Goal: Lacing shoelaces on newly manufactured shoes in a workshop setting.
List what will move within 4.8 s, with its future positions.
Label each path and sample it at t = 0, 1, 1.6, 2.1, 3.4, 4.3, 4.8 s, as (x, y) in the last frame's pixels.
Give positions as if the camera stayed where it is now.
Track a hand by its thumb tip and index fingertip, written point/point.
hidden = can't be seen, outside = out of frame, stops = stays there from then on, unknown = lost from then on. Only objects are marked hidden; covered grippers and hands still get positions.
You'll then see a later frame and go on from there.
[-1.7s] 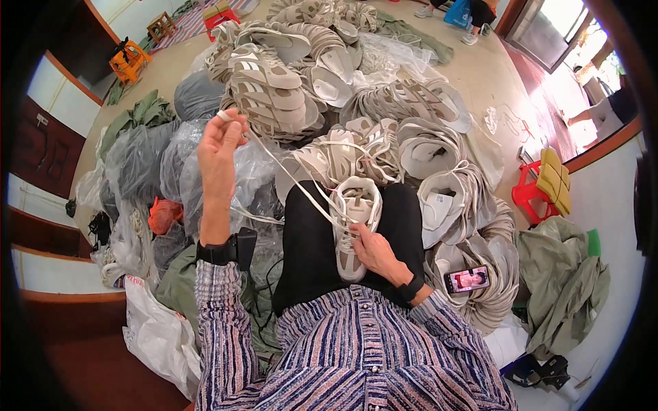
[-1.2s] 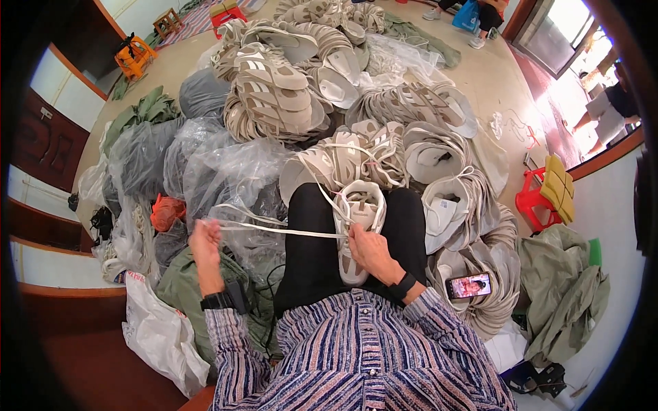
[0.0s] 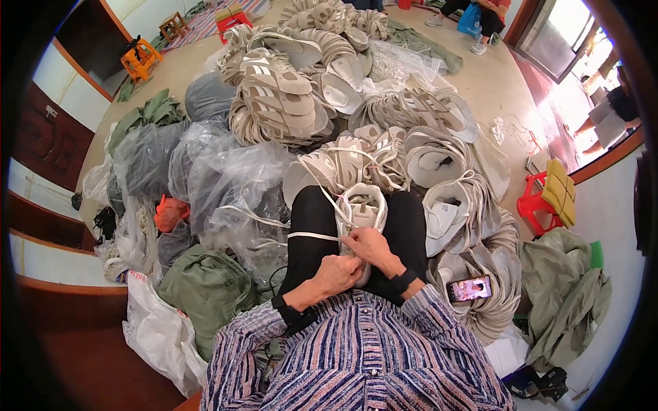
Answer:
white shoelace: (339, 218) (352, 283) (318, 271) (298, 230) (330, 233) (342, 307) (273, 223)
left hand: (358, 268)/(351, 268) (349, 276)/(347, 285) (291, 229)/(294, 232) (250, 198)/(243, 186) (370, 256)/(358, 253) (301, 306)/(307, 304) (175, 182)/(183, 176)
right hand: (345, 238)/(353, 242) (349, 261)/(355, 266) (369, 253)/(368, 252) (365, 250)/(366, 246) (351, 295)/(349, 291) (413, 321)/(426, 323) (363, 250)/(359, 242)

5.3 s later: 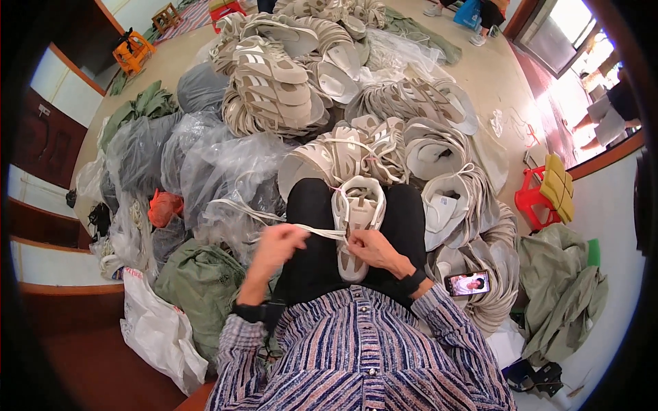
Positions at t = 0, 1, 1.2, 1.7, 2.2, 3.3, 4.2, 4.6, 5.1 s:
white shoelace: (314, 231) (341, 259) (355, 266) (361, 273) (361, 279) (374, 228) (369, 235) (367, 245) (349, 278)
left hand: (303, 234)/(304, 241) (344, 241)/(339, 251) (353, 270)/(347, 270) (349, 286)/(349, 283) (328, 260)/(319, 262) (362, 247)/(357, 241) (361, 243)/(351, 244) (356, 273)/(352, 267) (362, 257)/(352, 257)
right hand: (352, 242)/(355, 243) (348, 300)/(349, 296) (357, 256)/(362, 261) (378, 300)/(381, 301) (388, 308)/(393, 308) (381, 253)/(378, 250) (355, 267)/(355, 262) (374, 256)/(372, 249) (345, 311)/(341, 306)

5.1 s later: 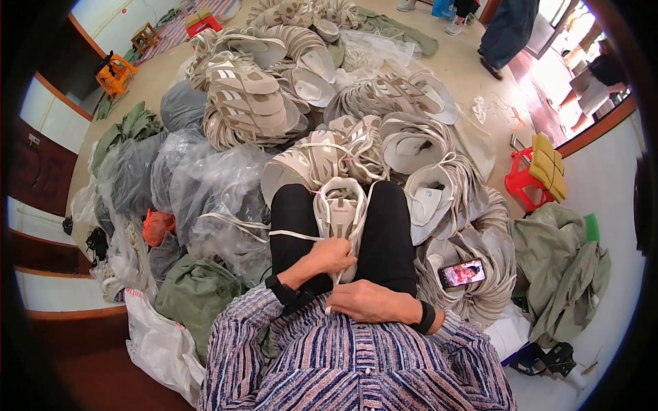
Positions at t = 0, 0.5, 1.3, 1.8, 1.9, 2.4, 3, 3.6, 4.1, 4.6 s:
white shoelace: (338, 277) (350, 288) (251, 243) (303, 250) (308, 243) (290, 235) (290, 233) (292, 237) (294, 242) (296, 249)
left hand: (351, 257)/(342, 257) (328, 333)/(340, 341) (160, 208)/(168, 217) (282, 230)/(287, 229) (312, 239)/(313, 242) (327, 240)/(319, 244) (323, 241)/(321, 247) (350, 295)/(343, 294) (327, 244)/(324, 250) (312, 299)/(314, 304)
right hand: (335, 311)/(331, 306) (359, 259)/(354, 253) (339, 246)/(340, 240) (328, 244)/(333, 242) (330, 249)/(335, 248) (333, 249)/(335, 250) (320, 275)/(330, 280) (321, 247)/(329, 248) (322, 341)/(345, 336) (325, 295)/(344, 301)

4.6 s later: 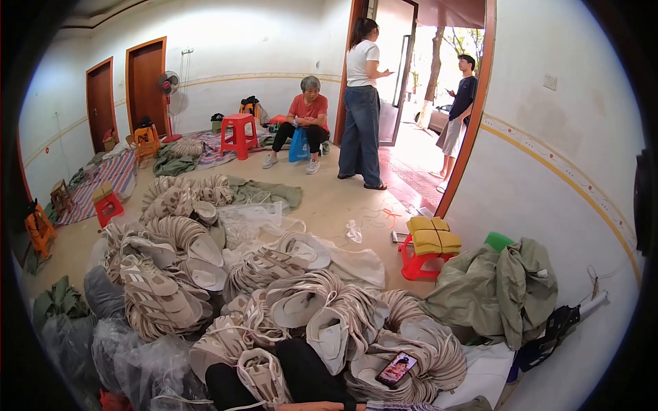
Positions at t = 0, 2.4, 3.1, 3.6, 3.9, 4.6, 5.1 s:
beige sneaker upper: (263, 376) (265, 389) (258, 380) (224, 374) (229, 374) (244, 372) (212, 377)
strung bundle of sneaker uppers: (236, 331) (236, 331) (236, 331) (236, 331) (236, 331) (221, 336) (204, 337)
left hand: outside (132, 393)/(139, 395) (198, 384)/(202, 385) (205, 379)/(209, 376) (207, 384)/(205, 373) (203, 380)/(207, 377) (189, 353)/(188, 349)
right hand: outside (260, 363)/(263, 360) (258, 360)/(254, 364) (230, 349)/(224, 349) (233, 355)/(227, 352) (254, 350)/(246, 349) (196, 359)/(197, 362)

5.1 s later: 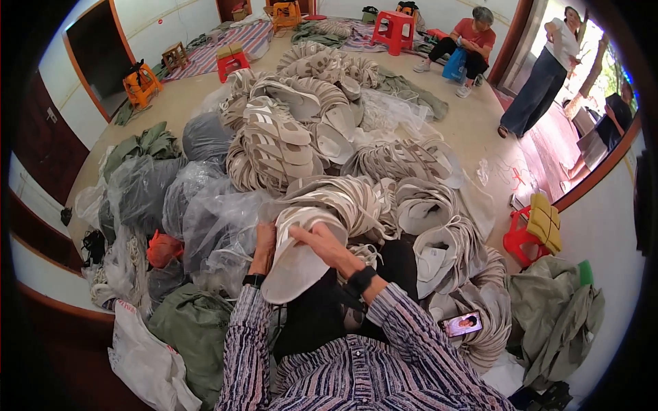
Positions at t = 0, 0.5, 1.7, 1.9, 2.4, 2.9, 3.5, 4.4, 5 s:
beige sneaker upper: (301, 252) (284, 239) (295, 222) stops
strung bundle of sneaker uppers: (339, 206) (344, 202) (367, 254) (397, 246) (442, 234) (320, 262) (334, 264) (274, 237) (225, 302)
stack of beige shoe uppers: hidden hidden hidden hidden hidden (406, 251) (406, 251) (359, 231) (322, 258)
left hand: (281, 218)/(282, 213) (242, 231)/(253, 225) (328, 257)/(330, 251) (327, 265)/(333, 248) (295, 255)/(309, 238) (209, 268)/(231, 235) (187, 260)/(218, 267) (186, 273)/(214, 265) (164, 339)/(187, 321)
right hand: (296, 227)/(293, 231) (308, 228)/(308, 227) (357, 255)/(355, 253) (372, 262)/(370, 264) (349, 262)/(337, 263) (328, 323)/(305, 296) (384, 253)/(376, 253) (372, 244)/(378, 244) (342, 295)/(340, 293)

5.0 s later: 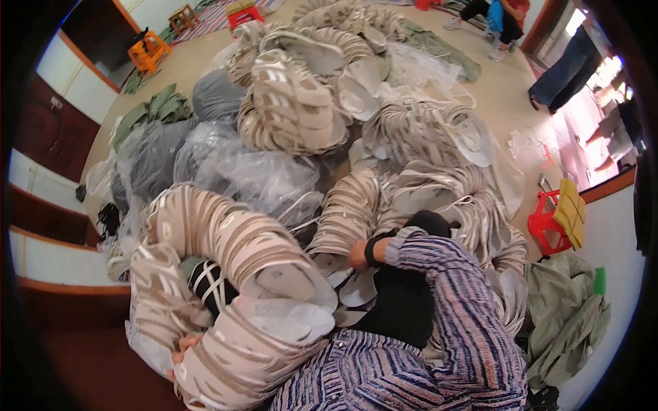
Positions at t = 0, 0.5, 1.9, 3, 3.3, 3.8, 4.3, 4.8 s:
strung bundle of sneaker uppers: (231, 288) (289, 278) (372, 227) (377, 228) (379, 229) (381, 231) (383, 223) (383, 223)
stack of beige shoe uppers: (344, 226) (379, 203) hidden hidden hidden hidden hidden hidden
left hand: (171, 324)/(193, 306) (192, 330)/(238, 325) (371, 206)/(376, 216) (363, 235)/(361, 224) (373, 249)/(365, 226) (370, 241)/(364, 218) (455, 346)/(458, 331) (441, 329)/(446, 322)
right hand: (363, 266)/(361, 263) (470, 143)/(456, 115) (382, 286)/(418, 248) (382, 294)/(393, 284) (400, 245)/(415, 230) (415, 253)/(419, 240) (509, 225)/(504, 223) (451, 226)/(451, 222)

